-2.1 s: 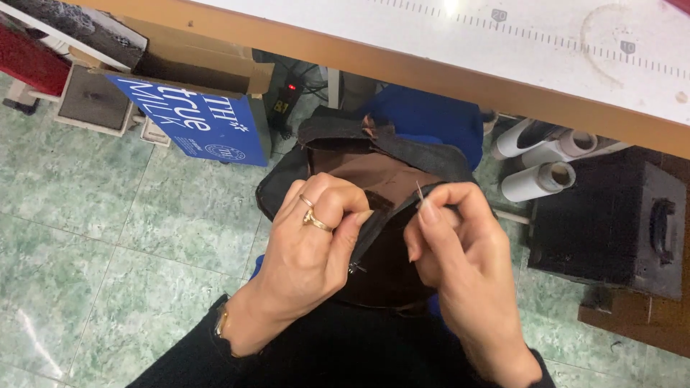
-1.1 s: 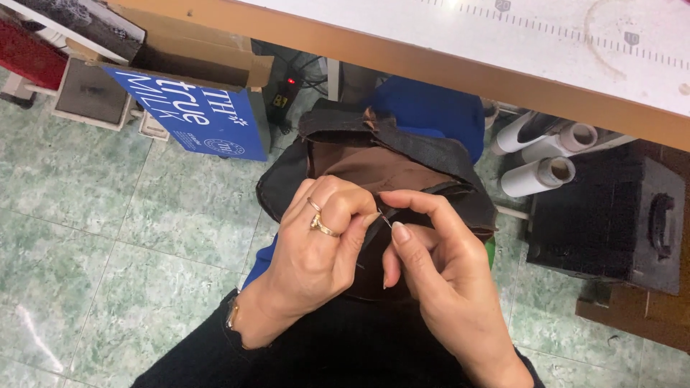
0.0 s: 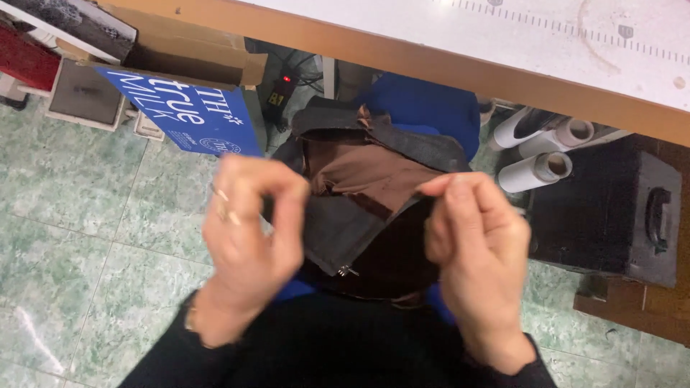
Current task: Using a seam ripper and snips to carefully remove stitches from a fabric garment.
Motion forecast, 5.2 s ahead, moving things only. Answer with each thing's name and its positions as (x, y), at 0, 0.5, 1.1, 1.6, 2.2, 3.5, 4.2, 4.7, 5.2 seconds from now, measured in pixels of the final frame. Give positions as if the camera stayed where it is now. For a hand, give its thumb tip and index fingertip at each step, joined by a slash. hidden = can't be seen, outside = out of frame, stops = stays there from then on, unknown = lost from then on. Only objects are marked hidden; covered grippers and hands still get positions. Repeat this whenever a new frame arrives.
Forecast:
blue seam ripper: hidden (433, 224) (429, 225) (434, 222) (560, 95) outside outside hidden hidden
left hand: (293, 180)/(292, 186) (379, 220)/(372, 205) (376, 203)/(370, 211) (353, 203)/(348, 214) (334, 231)/(337, 221) (324, 201)/(309, 198) (337, 235)/(324, 223) (336, 233)/(322, 223) (332, 232)/(321, 218)
right hand: (455, 183)/(427, 194) (404, 208)/(402, 222) (395, 211)/(395, 222) (402, 210)/(407, 226) (555, 107)/(533, 71) (399, 232)/(408, 228) (367, 241)/(376, 233) (375, 238)/(376, 236) (379, 231)/(381, 229)

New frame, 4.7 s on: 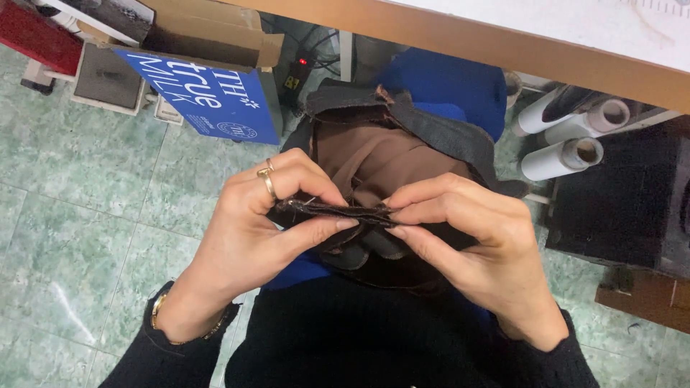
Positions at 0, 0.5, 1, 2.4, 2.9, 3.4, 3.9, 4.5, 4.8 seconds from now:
black garment with brown lining: (394, 185) (395, 184) (395, 182) (393, 186) (394, 184) (399, 188) (401, 190) (409, 188) (410, 190)
left hand: (354, 221)/(340, 211) (350, 219)/(339, 205) (342, 205)/(334, 200) (316, 173)/(296, 211) (305, 170)/(299, 208) (309, 174)/(304, 208) (320, 227)/(318, 215) (348, 196)/(371, 173) (380, 228)/(386, 187)
right hand: (395, 227)/(396, 225) (400, 220)/(401, 218) (406, 209)/(401, 210) (465, 235)/(457, 239) unknown

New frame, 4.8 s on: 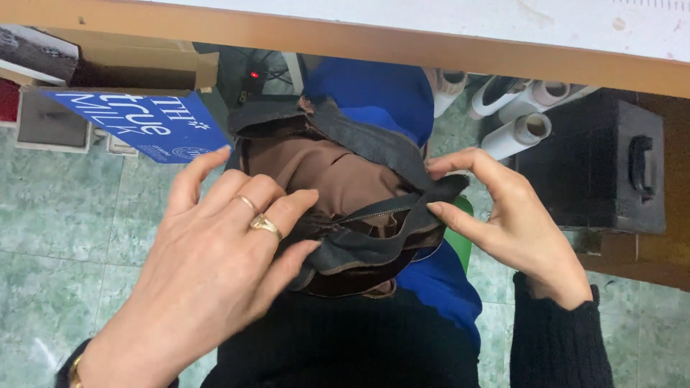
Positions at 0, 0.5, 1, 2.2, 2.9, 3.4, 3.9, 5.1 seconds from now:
black garment with brown lining: (340, 196) (317, 201) (317, 206) (311, 204) (318, 201) (307, 204) (299, 202) (294, 202)
left hand: (309, 240)/(308, 199) (293, 279)/(279, 251) (258, 309)/(271, 272) (277, 278)/(272, 254) (283, 267)/(271, 270) (267, 266)/(257, 254) (242, 272)/(234, 256) (241, 268)/(245, 273)
right hand: (433, 204)/(431, 175) (392, 269)/(397, 249) (396, 260)/(400, 237) (409, 230)/(414, 221) (419, 221)/(422, 200) (359, 254)/(362, 217) (276, 263)/(285, 253) (282, 273)/(292, 254)

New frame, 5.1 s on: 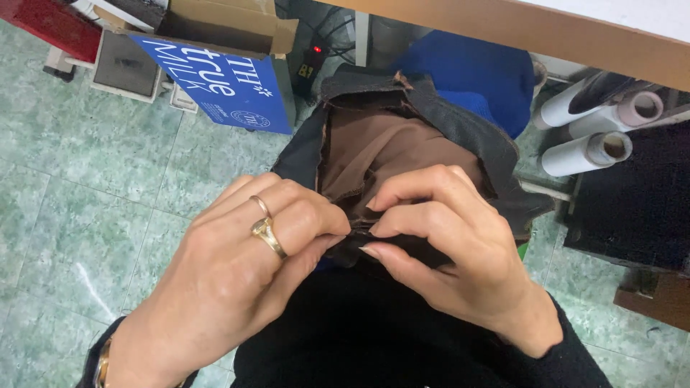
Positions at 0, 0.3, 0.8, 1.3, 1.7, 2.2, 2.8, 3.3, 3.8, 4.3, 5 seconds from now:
left hand: (336, 230)/(338, 237) (328, 231)/(336, 242) (326, 239)/(329, 240) (338, 221)/(344, 225) (368, 224)/(346, 223) (350, 220)/(344, 227) (338, 210)/(338, 211) (334, 224)/(335, 217) (315, 219)/(325, 209) (302, 199)/(317, 180) (297, 186)/(319, 170)
right hand: (368, 244)/(381, 227) (367, 234)/(380, 228) (368, 231)/(371, 238) (376, 230)/(370, 224) (395, 229)/(372, 220) (417, 205)/(397, 204) (370, 250)/(386, 218) (371, 240)/(384, 228) (380, 233)/(397, 234) (384, 222)/(402, 223) (387, 223)/(398, 210)

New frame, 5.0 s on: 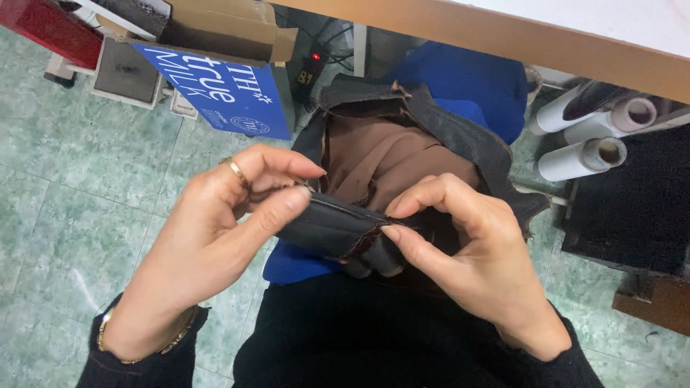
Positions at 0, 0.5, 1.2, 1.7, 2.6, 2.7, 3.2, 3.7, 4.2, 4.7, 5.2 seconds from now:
left hand: (301, 193)/(322, 178) (307, 195)/(319, 175) (327, 222)/(330, 187) (328, 221)/(326, 204) (311, 202)/(321, 204) (311, 200)/(321, 203) (303, 189)/(321, 202) (322, 195)/(330, 196) (329, 193)/(339, 184) (342, 156)/(353, 159) (343, 157)/(352, 151)
right hand: (389, 229)/(399, 216) (393, 226)/(401, 212) (389, 230)/(400, 218) (388, 234)/(402, 221) (390, 229)/(399, 218) (391, 228)/(400, 217) (393, 228)/(401, 211) (432, 199)/(444, 189) (439, 197)/(448, 185) (434, 202)/(438, 187) (435, 201)/(437, 189)

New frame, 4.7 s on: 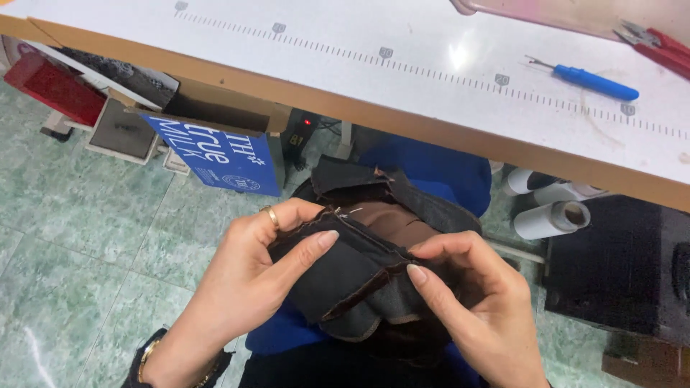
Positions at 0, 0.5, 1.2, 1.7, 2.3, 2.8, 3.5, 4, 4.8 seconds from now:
blue seam ripper: (590, 81) (590, 81) (590, 81) (590, 81) (590, 81) (590, 81) (590, 81) (573, 76) (431, 321)
black garment with brown lining: (372, 259) (382, 254) (378, 255) (384, 244) (375, 262) (378, 262) (380, 252) (383, 266) (381, 251)
left hand: (332, 233)/(341, 233) (333, 232)/(340, 225) (335, 226)/(339, 231) (370, 259)/(348, 247) (380, 271)/(366, 279) (377, 280)/(378, 282) (364, 275)/(360, 290) (369, 282)/(367, 296) (373, 280)/(372, 294)
right hand: (415, 273)/(418, 259) (416, 271)/(417, 260) (415, 272)/(415, 260) (414, 268)/(415, 258) (419, 276)/(417, 264) (408, 283)/(409, 271) (480, 229)/(470, 219) (570, 90)/(564, 74) (401, 302)/(393, 267)

